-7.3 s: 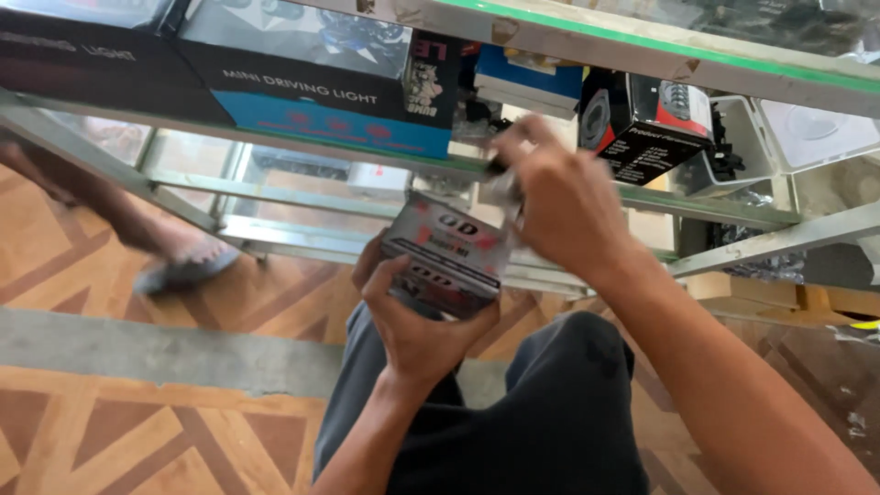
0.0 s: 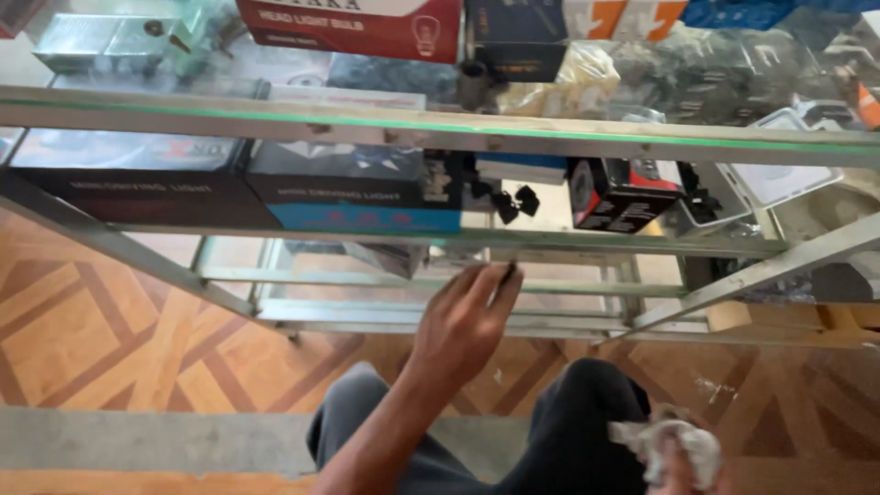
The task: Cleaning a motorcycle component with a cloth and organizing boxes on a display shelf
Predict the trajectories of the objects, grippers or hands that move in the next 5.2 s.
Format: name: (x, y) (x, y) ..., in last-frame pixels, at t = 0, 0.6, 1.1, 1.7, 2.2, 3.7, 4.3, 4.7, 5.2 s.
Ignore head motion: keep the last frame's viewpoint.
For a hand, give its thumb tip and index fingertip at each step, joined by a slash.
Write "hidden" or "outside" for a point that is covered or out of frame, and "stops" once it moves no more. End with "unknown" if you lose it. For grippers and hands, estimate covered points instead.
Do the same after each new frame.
white cleaning cloth: (671, 447) (582, 429) (582, 433) (586, 436) (585, 432) (567, 391) (563, 402) (554, 407) (557, 406)
left hand: (502, 297)/(511, 271) (559, 236)/(565, 222) (685, 205)/(679, 210) (706, 175)/(703, 182) (750, 298)/(761, 295) (533, 394)/(537, 383) (528, 397)/(531, 384) (523, 396)/(526, 383) (532, 397)/(532, 382)
right hand: (659, 449)/(672, 426) (573, 439)/(591, 407) (582, 427)/(578, 411) (592, 423)/(585, 419) (583, 420)/(595, 394) (557, 394)/(559, 375) (552, 404)/(555, 380) (539, 409)/(542, 383) (556, 401)/(551, 381)

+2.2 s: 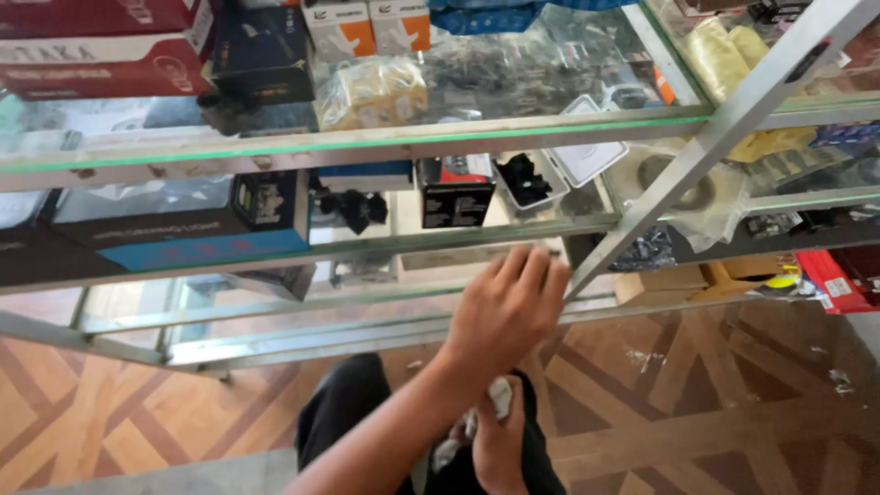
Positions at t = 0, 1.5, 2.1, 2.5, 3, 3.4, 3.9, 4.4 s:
white cleaning cloth: (481, 410) (444, 370) (441, 381) (433, 386) (436, 385) (426, 383) (427, 389) (430, 382)
left hand: (549, 268)/(552, 264) (425, 377)/(430, 368) (422, 381)/(426, 369) (419, 381)/(422, 369) (424, 380)/(428, 368) (416, 378)/(422, 364) (417, 381)/(418, 358) (421, 384)/(419, 362)
right hand: (478, 398)/(492, 374) (437, 375)/(436, 357) (431, 384)/(434, 362) (420, 390)/(422, 366) (434, 381)/(431, 363) (415, 390)/(415, 366) (420, 391)/(417, 369) (425, 393)/(421, 377)

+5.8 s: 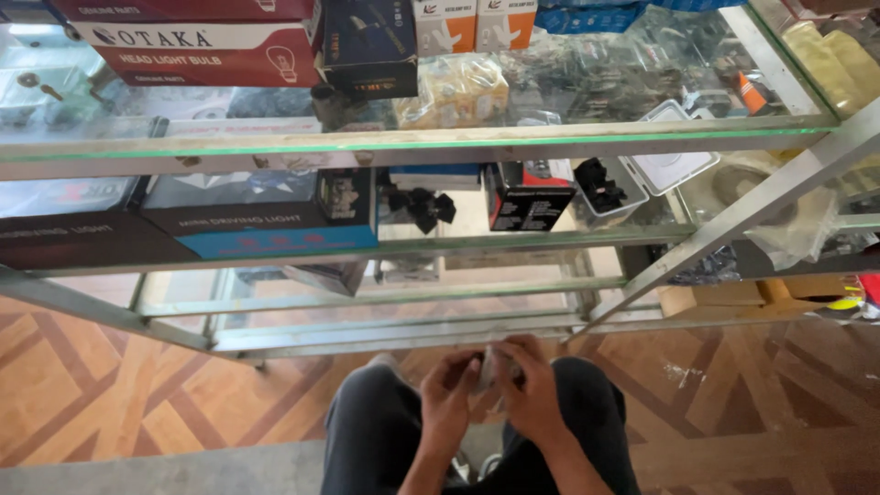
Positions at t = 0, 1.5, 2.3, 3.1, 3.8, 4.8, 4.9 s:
white cleaning cloth: (495, 368) (525, 366) (531, 405) (490, 374) (501, 356) (482, 358) (485, 363)
left hand: (474, 368)/(476, 354) (619, 186)/(615, 184) (621, 246)/(626, 244) (472, 369)/(474, 354) (472, 365)/(469, 350) (457, 361)/(460, 347) (455, 360)/(458, 347)
right hand: (492, 363)/(489, 348) (535, 341)/(530, 332) (530, 351)/(537, 329) (497, 360)/(485, 348) (488, 368)/(494, 343) (476, 373)/(476, 347) (478, 373)/(477, 350)

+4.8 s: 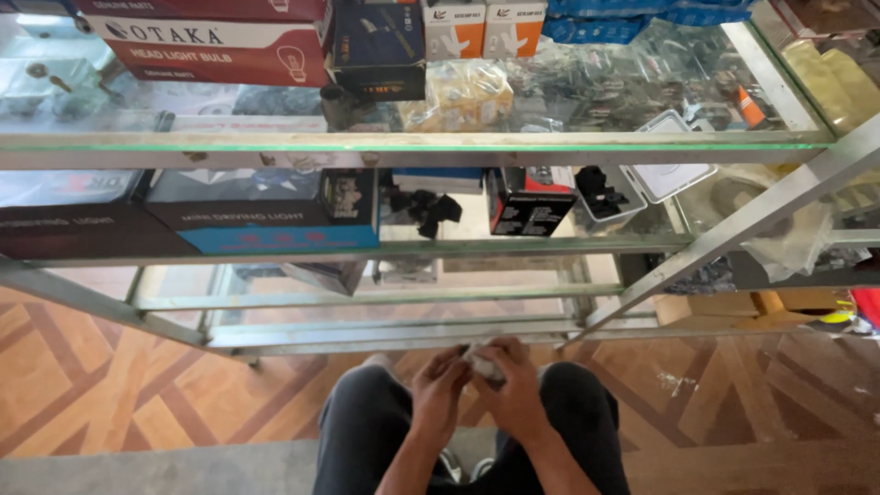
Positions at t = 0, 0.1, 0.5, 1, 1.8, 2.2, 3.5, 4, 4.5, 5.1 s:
white cleaning cloth: (483, 362) (486, 367) (506, 362) (493, 367) (505, 376) (494, 368) (495, 367) (502, 372) (505, 365) (509, 359)
small black switch part: (462, 352) (461, 353) (466, 354) (466, 353) (468, 357) (472, 352) (472, 356) (468, 360) (431, 232) hidden
left hand: (458, 364)/(460, 350) (456, 363)/(459, 350) (458, 363)/(460, 350) (463, 367)/(461, 347) (463, 365)/(463, 354) (472, 366)/(475, 348) (476, 378)/(472, 349) (466, 372)/(467, 350) (441, 266)/(446, 245) (480, 228)/(485, 204)
right hand: (477, 376)/(478, 351) (479, 377)/(478, 353) (491, 365)/(497, 345) (486, 375)/(486, 351) (492, 374)/(496, 365) (482, 370)/(483, 357) (488, 374)/(488, 352) (489, 375)/(491, 353) (489, 365)/(491, 355) (496, 364)/(498, 350)

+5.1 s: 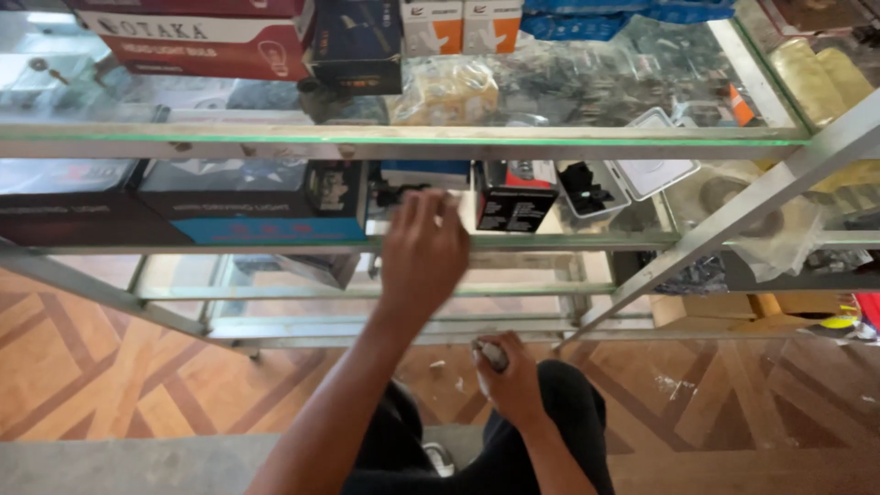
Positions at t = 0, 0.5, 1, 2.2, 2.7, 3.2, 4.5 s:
white cleaning cloth: (491, 353) hidden hidden (476, 367) (469, 369) (481, 369) (465, 373)
left hand: (456, 222)/(460, 198) (594, 199)/(593, 198) (622, 197)/(623, 198) (450, 371)/(455, 346) (440, 370)/(440, 346) (447, 374)/(451, 351) (448, 377)/(444, 357)
right hand: (478, 358)/(480, 344) (489, 363)/(494, 342) (495, 350)/(499, 333) (456, 370)/(460, 351) (456, 369)/(456, 351) (457, 368)/(461, 349) (462, 374)/(461, 359)

